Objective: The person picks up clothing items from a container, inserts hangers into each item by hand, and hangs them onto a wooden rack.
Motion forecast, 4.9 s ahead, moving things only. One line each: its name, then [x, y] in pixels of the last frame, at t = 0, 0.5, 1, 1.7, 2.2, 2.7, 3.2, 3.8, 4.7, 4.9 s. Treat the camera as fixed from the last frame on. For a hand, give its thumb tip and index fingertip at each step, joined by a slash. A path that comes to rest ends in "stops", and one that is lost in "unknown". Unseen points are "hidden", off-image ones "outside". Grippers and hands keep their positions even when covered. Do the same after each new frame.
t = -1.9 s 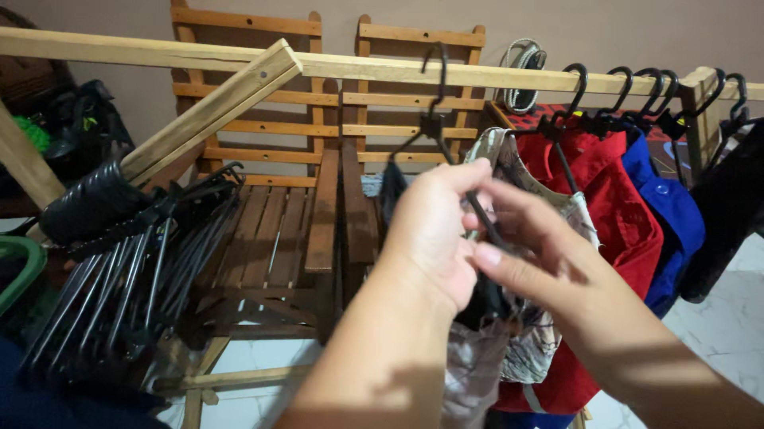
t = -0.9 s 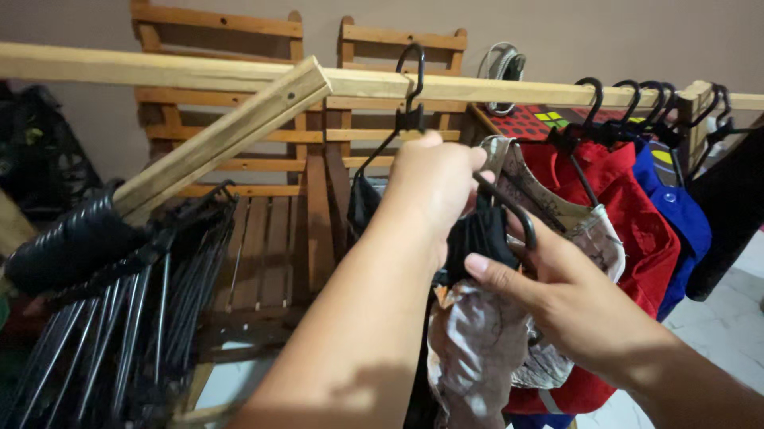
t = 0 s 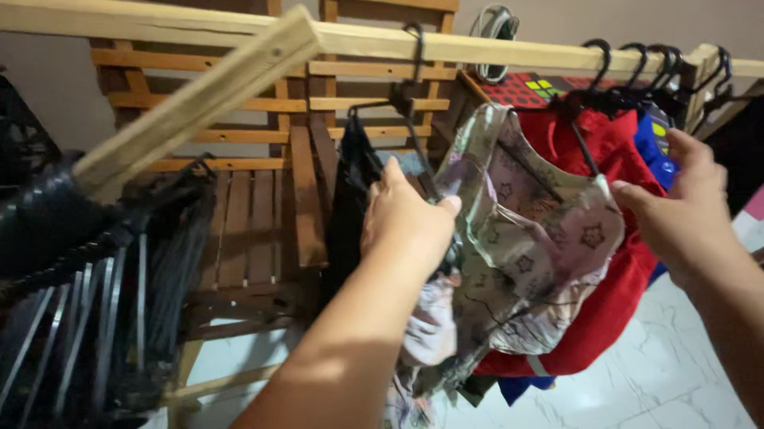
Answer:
black shorts: [352, 226] [354, 247] [374, 246] [387, 247] [386, 241] [417, 221] [429, 228] [405, 243] [446, 242] [446, 242]
black plastic hanger: [403, 105] [427, 107] [522, 92] [577, 67] [570, 75] [554, 91] [564, 95] [551, 96] [543, 114] [543, 114]
pale floral top on hanger: [531, 250] [544, 248] [574, 247] [579, 240] [579, 224] [576, 239] [591, 246] [564, 246] [573, 221] [573, 221]
left hand: [453, 205]/[385, 161] [442, 216]/[406, 175] [504, 195]/[468, 153] [558, 216]/[509, 183] [546, 206]/[504, 167] [530, 204]/[519, 197] [577, 190]/[540, 188] [531, 203]/[512, 205] [434, 252]/[437, 245] [390, 266]/[395, 264]
right hand: [617, 189]/[660, 143] [552, 226]/[536, 209] [549, 221]/[532, 222] [560, 218]/[545, 221] [558, 158]/[544, 143] [553, 188]/[541, 153] [564, 196]/[559, 157] [560, 200]/[555, 159] [471, 233]/[461, 216] [416, 270]/[401, 260]

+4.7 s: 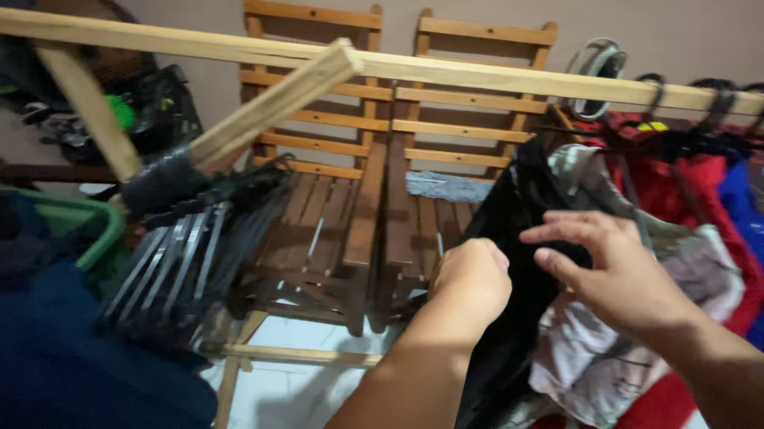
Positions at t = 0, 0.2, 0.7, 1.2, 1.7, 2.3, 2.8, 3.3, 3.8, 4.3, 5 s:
pink garment: hidden outside outside outside outside [13, 341] outside stops
navy blue shirt: [84, 357] [84, 357] [84, 357] [84, 357] [84, 357] [84, 357] [84, 357] [37, 368] [100, 334] outside outside
left hand: [497, 270]/[502, 264] [450, 276]/[456, 274] [309, 268]/[309, 256] [61, 346]/outside [71, 310]/[22, 298] [134, 321]/[108, 299] [55, 314]/[33, 290] [64, 210]/[23, 205] [72, 295]/[79, 257] [64, 172]/[67, 150] [40, 236]/[19, 222]
right hand: [537, 256]/[529, 238] [475, 283]/[462, 272] [323, 335]/[310, 322] [224, 362]/[231, 352] [147, 382]/[153, 371] [123, 316]/[118, 318] [165, 294]/[162, 302] [185, 295]/[183, 302] [140, 272]/[148, 269] [136, 267]/[149, 211] [82, 84]/[60, 54]

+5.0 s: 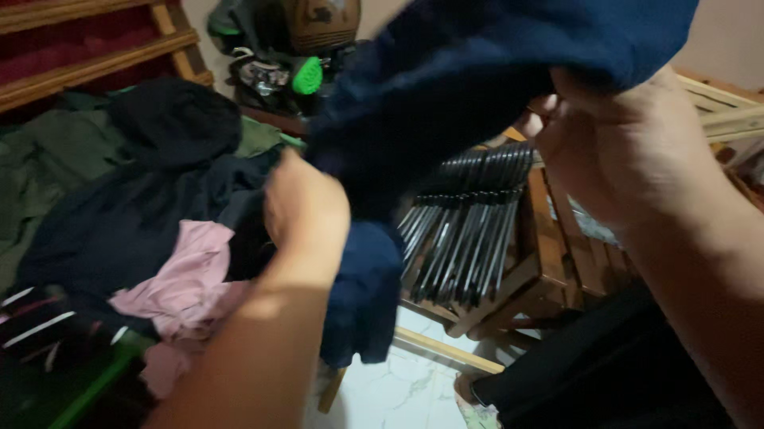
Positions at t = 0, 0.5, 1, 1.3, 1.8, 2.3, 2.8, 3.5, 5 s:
navy blue shirt: [406, 131] [349, 142] [354, 235] [631, 190] outside outside outside outside outside
left hand: [319, 170]/[299, 153] [298, 87]/[290, 79] [626, 138]/[598, 111] [609, 25]/[580, 2] outside/[723, 68] outside outside [702, 365]/[665, 322] outside/[693, 157]
right hand: [558, 61]/[552, 30] [549, 139]/[476, 164] [470, 202]/[446, 179] [602, 123]/[564, 111] outside outside outside outside outside

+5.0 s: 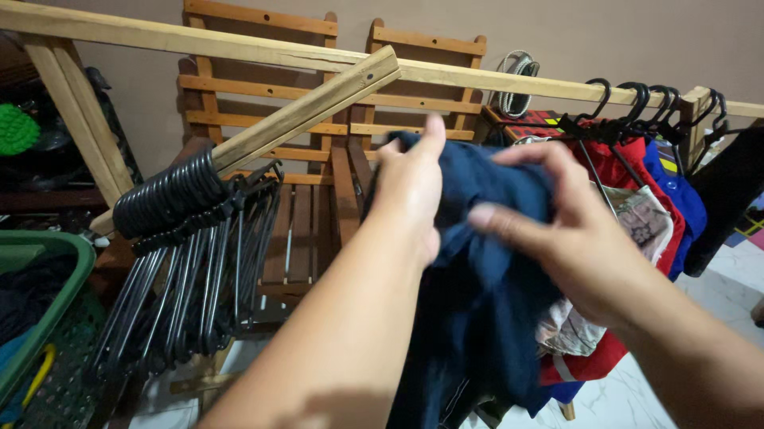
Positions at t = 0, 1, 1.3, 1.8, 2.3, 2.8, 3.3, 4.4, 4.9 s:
navy blue shirt: [483, 262] [495, 263] [492, 177] [513, 235] [490, 225] [503, 264] [484, 285] [467, 282] [472, 272]
left hand: [439, 119]/[413, 131] [360, 48]/[386, 72] [453, 133]/[463, 156] [461, 89]/[444, 136] [431, 58]/[450, 93] [516, 130]/[526, 156] [528, 264]/[474, 232] [321, 248]/[317, 244] [329, 271]/[322, 258]
right hand: [475, 232]/[487, 162] [555, 212]/[530, 216] [472, 317]/[461, 265] [582, 186]/[550, 169] [588, 167]/[532, 176] [495, 237]/[503, 188] [507, 187]/[494, 183] [560, 169]/[529, 174] [573, 165]/[549, 158]

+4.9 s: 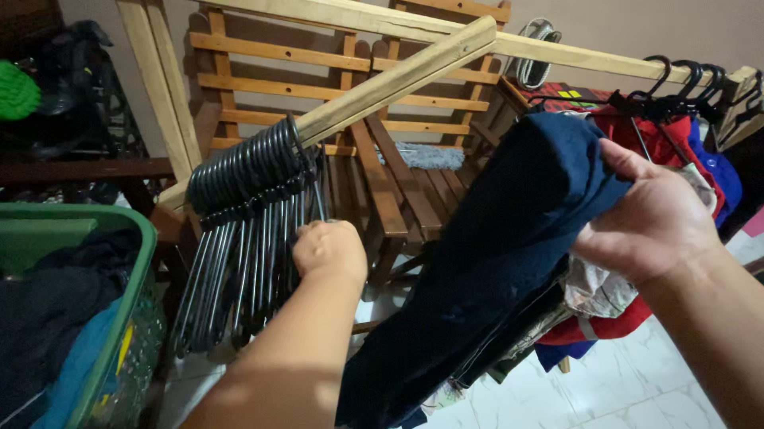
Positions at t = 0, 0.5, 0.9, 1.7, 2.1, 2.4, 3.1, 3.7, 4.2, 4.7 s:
navy blue shirt: [495, 256] [480, 289] [472, 286] [479, 263] [515, 241] [486, 268] [502, 246] [494, 204] [464, 218] [515, 228]
black plastic hanger: [313, 185] [306, 157] [368, 161] [542, 164] [472, 278] hidden hidden hidden hidden hidden
left hand: [341, 252]/[332, 239] [337, 213]/[337, 194] [375, 222]/[348, 177] [427, 182]/[423, 195] [431, 268]/[444, 272] [434, 267]/[398, 182] [427, 223]/[433, 232] [461, 173]/[459, 166] [438, 232]/[397, 147] [475, 199]/[474, 191]
right hand: [610, 148]/[586, 139] [520, 189]/[499, 194] [527, 186]/[504, 189] [575, 132]/[551, 135] [595, 85]/[580, 101] [462, 222]/[469, 221] [524, 184]/[502, 164] [549, 112]/[507, 131] [473, 236]/[489, 243] [529, 93]/[513, 121]

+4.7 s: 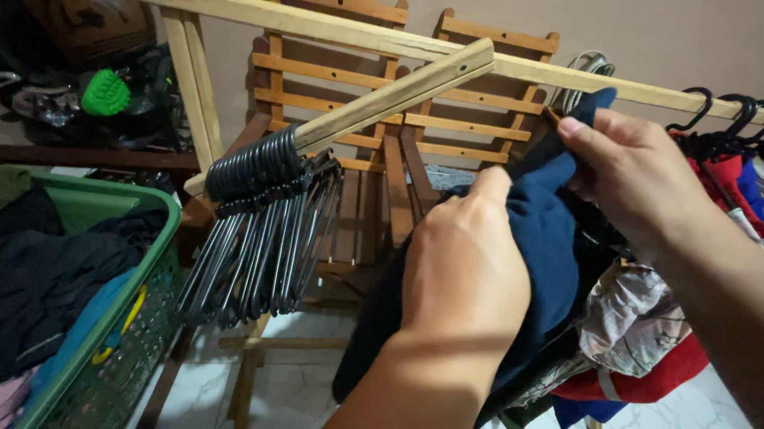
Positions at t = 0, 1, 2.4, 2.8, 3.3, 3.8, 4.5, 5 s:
navy blue shirt: [537, 238] [502, 243] [527, 213] [503, 238] [522, 227] [548, 242] [520, 251] [506, 302]
left hand: [499, 205]/[500, 199] [480, 215]/[486, 180] [469, 177]/[502, 151] [445, 171]/[480, 165] [466, 203]/[488, 173] [467, 295]/[484, 258] [509, 209]/[495, 187] [479, 212]/[490, 209]
right hand: [560, 114]/[544, 139] [472, 260]/[491, 266] [574, 77]/[564, 46] [468, 180]/[481, 186] [680, 79]/[619, 122] [746, 57]/[697, 45] [620, 139]/[583, 175] [496, 173]/[504, 190]

